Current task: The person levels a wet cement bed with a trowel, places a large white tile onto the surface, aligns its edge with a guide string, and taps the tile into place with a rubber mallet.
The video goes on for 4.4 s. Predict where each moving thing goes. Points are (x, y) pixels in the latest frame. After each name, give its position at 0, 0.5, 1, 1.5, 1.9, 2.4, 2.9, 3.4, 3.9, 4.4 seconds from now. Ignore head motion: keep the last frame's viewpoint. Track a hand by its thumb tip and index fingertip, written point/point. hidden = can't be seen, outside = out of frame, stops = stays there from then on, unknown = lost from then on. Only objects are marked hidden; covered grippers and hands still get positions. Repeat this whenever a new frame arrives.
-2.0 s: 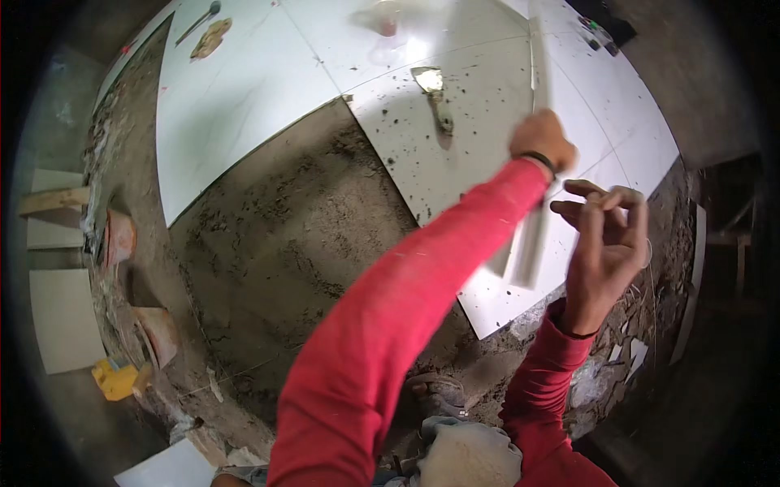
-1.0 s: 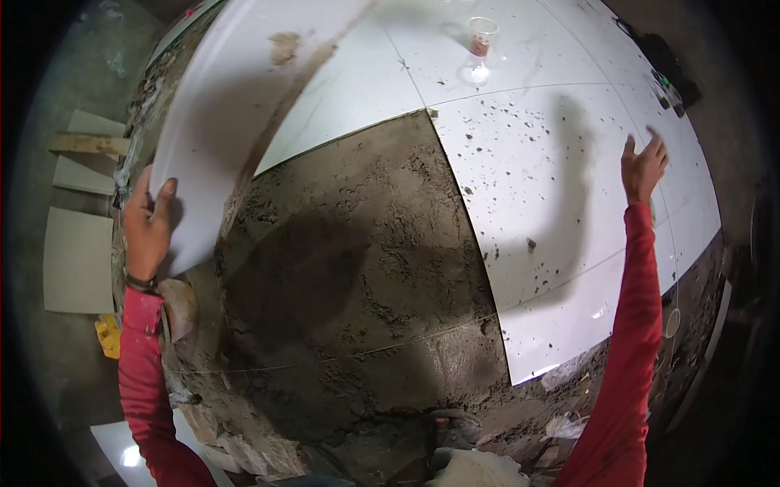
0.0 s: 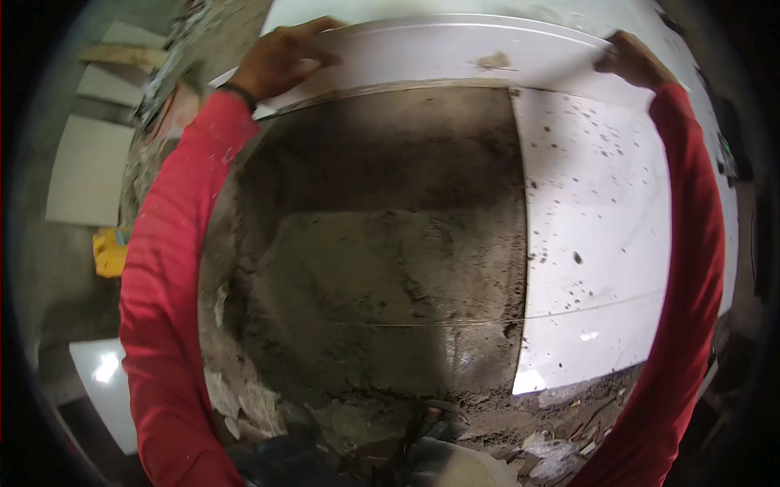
long white plastic screed board: (451, 55) (444, 48) (446, 60) (458, 151) (451, 320) (403, 73) (384, 92) (393, 61) (387, 67) (376, 73)
left hand: (319, 55)/(341, 26) (320, 60)/(307, 39) (310, 72)/(288, 65) (296, 162)/(287, 145) (296, 321)/(301, 302) (266, 98)/(236, 98) (250, 130)/(239, 114) (250, 93)/(228, 86) (237, 89)/(218, 84) (231, 107)/(205, 106)
right hand: (600, 68)/(602, 51) (609, 67)/(613, 52) (601, 72)/(610, 55) (624, 172)/(628, 155) (621, 326)/(621, 309) (568, 89)/(580, 71) (563, 101)/(572, 84) (568, 60)/(573, 55) (582, 58)/(585, 42) (574, 63)/(582, 53)

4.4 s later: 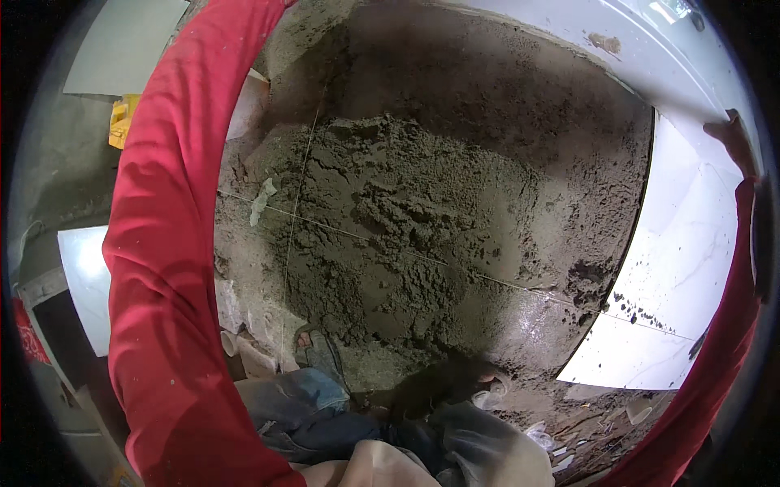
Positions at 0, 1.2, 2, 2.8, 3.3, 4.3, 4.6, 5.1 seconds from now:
long white plastic screed board: (573, 24) (522, 278) (555, 168) (527, 234) (520, 196) (455, 320) (477, 241) (428, 319)
left hand: outside (311, 219)/(323, 208) (353, 131)/(336, 114) (332, 175)/(336, 151) (326, 161)/(331, 145) (297, 274)/(304, 265) (296, 201)/(306, 191) (278, 276)/(293, 270)
right hand: (711, 124)/(717, 119) (665, 348)/(671, 337) (703, 265)/(706, 256) (663, 298)/(671, 278) (657, 271)/(664, 256) (602, 363)/(605, 345) (634, 313)/(635, 289) (601, 373)/(597, 349)

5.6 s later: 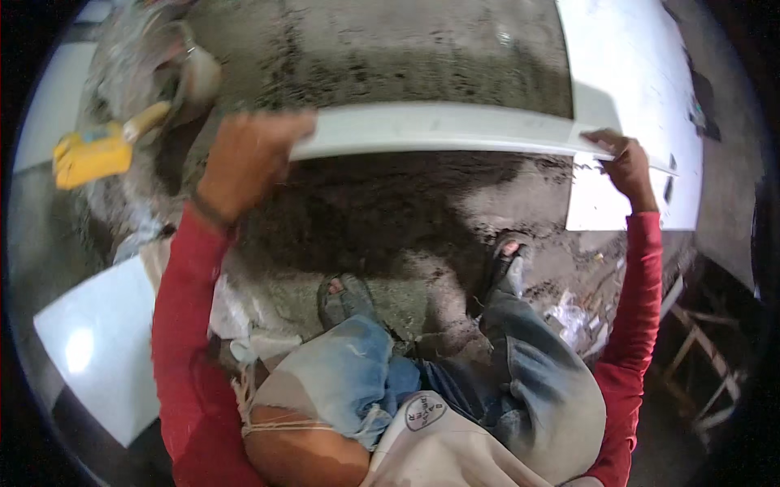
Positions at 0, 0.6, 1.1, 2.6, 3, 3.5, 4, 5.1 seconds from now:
long white plastic screed board: (451, 128) (518, 73) (530, 104) (537, 199) (530, 216) (522, 248) (496, 180) (505, 152)
left hand: (284, 142)/(303, 126) (404, 65)/(399, 31) (420, 103)/(413, 78) (413, 228)/(418, 211) (390, 245)/(403, 226) (411, 272)/(409, 255) (327, 188)/(317, 158) (308, 159)/(321, 144)
right hand: (594, 153)/(585, 136) (614, 105)/(612, 92) (618, 138)/(617, 129) (605, 204)/(602, 193) (609, 215)/(605, 205) (604, 243)/(603, 233) (600, 195)/(602, 176) (628, 182)/(630, 169)

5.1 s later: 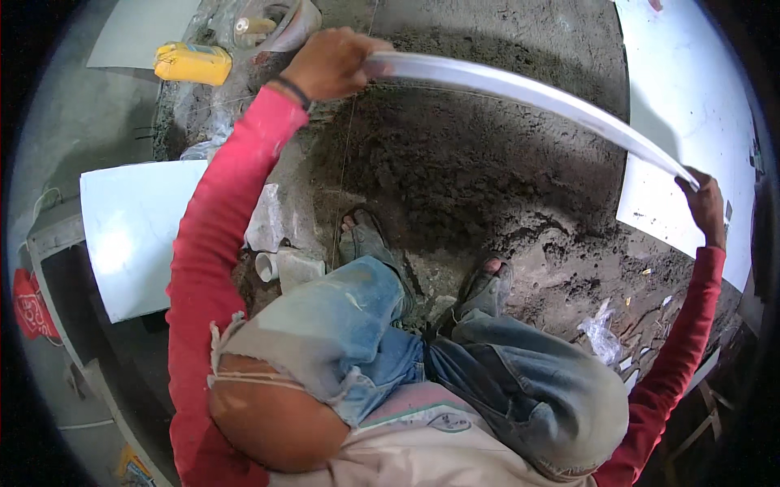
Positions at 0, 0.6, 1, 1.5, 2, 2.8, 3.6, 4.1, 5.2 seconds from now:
long white plastic screed board: (548, 100) (547, 120) (535, 103) (552, 125) (559, 134) (579, 129) (567, 204) (546, 184) (527, 179)
left hand: (378, 66)/(390, 58) (386, 88)/(389, 74) (386, 75)/(387, 62) (377, 101)/(397, 91) (383, 111)/(398, 94) (438, 99)/(440, 85) (420, 186)/(432, 172) (409, 159)/(424, 144) (346, 152)/(365, 136)
right hand: (682, 180)/(684, 168) (688, 193)/(691, 181) (677, 185)/(680, 173) (679, 206)/(678, 191) (677, 206)/(674, 191) (679, 172)/(681, 168) (660, 232)/(656, 222) (653, 226)/(651, 211) (629, 214)/(631, 197)

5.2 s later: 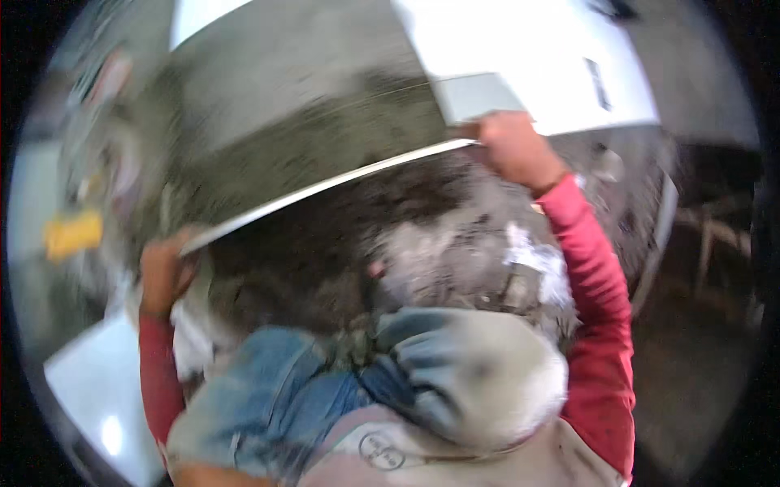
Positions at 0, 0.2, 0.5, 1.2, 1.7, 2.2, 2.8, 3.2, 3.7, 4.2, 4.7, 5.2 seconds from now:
long white plastic screed board: (341, 179) (374, 100) (386, 67) (42, 335) (57, 298) (56, 202) (55, 202) (77, 223) (103, 337) (105, 348) (105, 327) (109, 338)
wooden-handled mason's trowel: (100, 180) (100, 180) (100, 180) (100, 180) (61, 145) (145, 14) (182, 101) (298, 162) (367, 199) (293, 242) (266, 190) (260, 193)
left hand: (196, 247)/(201, 226) (180, 245)/(174, 237) (190, 237)/(186, 224) (89, 368)/(86, 365) (94, 342)/(95, 338) (86, 262)/(87, 254) (59, 251)/(61, 236) (43, 285)/(34, 261) (110, 385)/(102, 388) (122, 399)/(113, 406) (127, 372)/(110, 385) (126, 380)/(113, 395)
right hand: (473, 141)/(466, 124) (580, 98)/(617, 88) (592, 53)/(576, 38) (85, 143)/(75, 121) (68, 93)/(83, 75) (230, 109)/(245, 48) (265, 120)/(255, 79) (356, 187)/(343, 167) (375, 234)/(375, 242) (322, 239)/(320, 228) (285, 207)/(297, 197) (290, 184)/(296, 170)

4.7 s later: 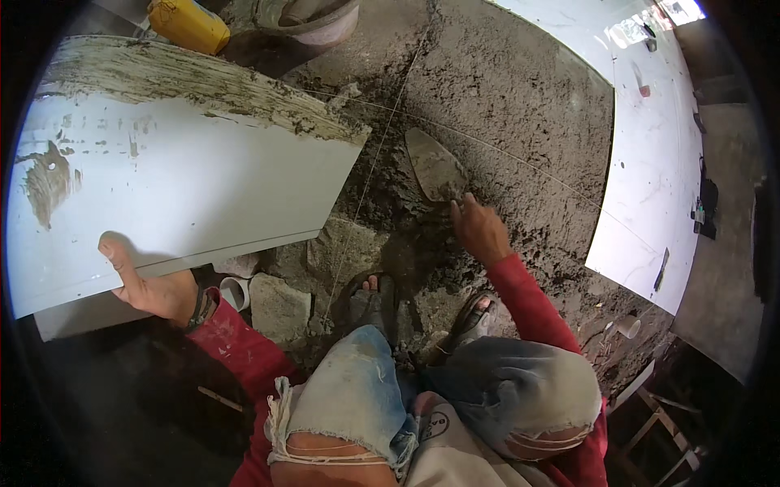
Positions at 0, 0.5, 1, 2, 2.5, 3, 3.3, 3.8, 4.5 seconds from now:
long white plastic screed board: (158, 164) (154, 183) (170, 177) (157, 187) (175, 198) (177, 182) (174, 186) (190, 163) (184, 179)
wooden-handled mason's trowel: (444, 180) (427, 175) (452, 169) (402, 181) (516, 217) (509, 237) (571, 300) (489, 241) (467, 225)
left hand: (145, 241)/(109, 242) (140, 253)/(104, 259) (157, 239)/(116, 243) (151, 244)/(111, 248) (127, 249)/(106, 244) (131, 230)/(97, 236) (127, 231)/(103, 232) (145, 216)/(106, 224) (137, 243)/(102, 246)
right hand: (456, 208)/(469, 209) (467, 193)/(477, 186) (470, 198)/(481, 200) (409, 209)/(419, 214) (513, 245)/(521, 246) (503, 270)/(510, 270) (557, 316)/(547, 316) (491, 268)/(488, 271) (475, 258)/(477, 258)

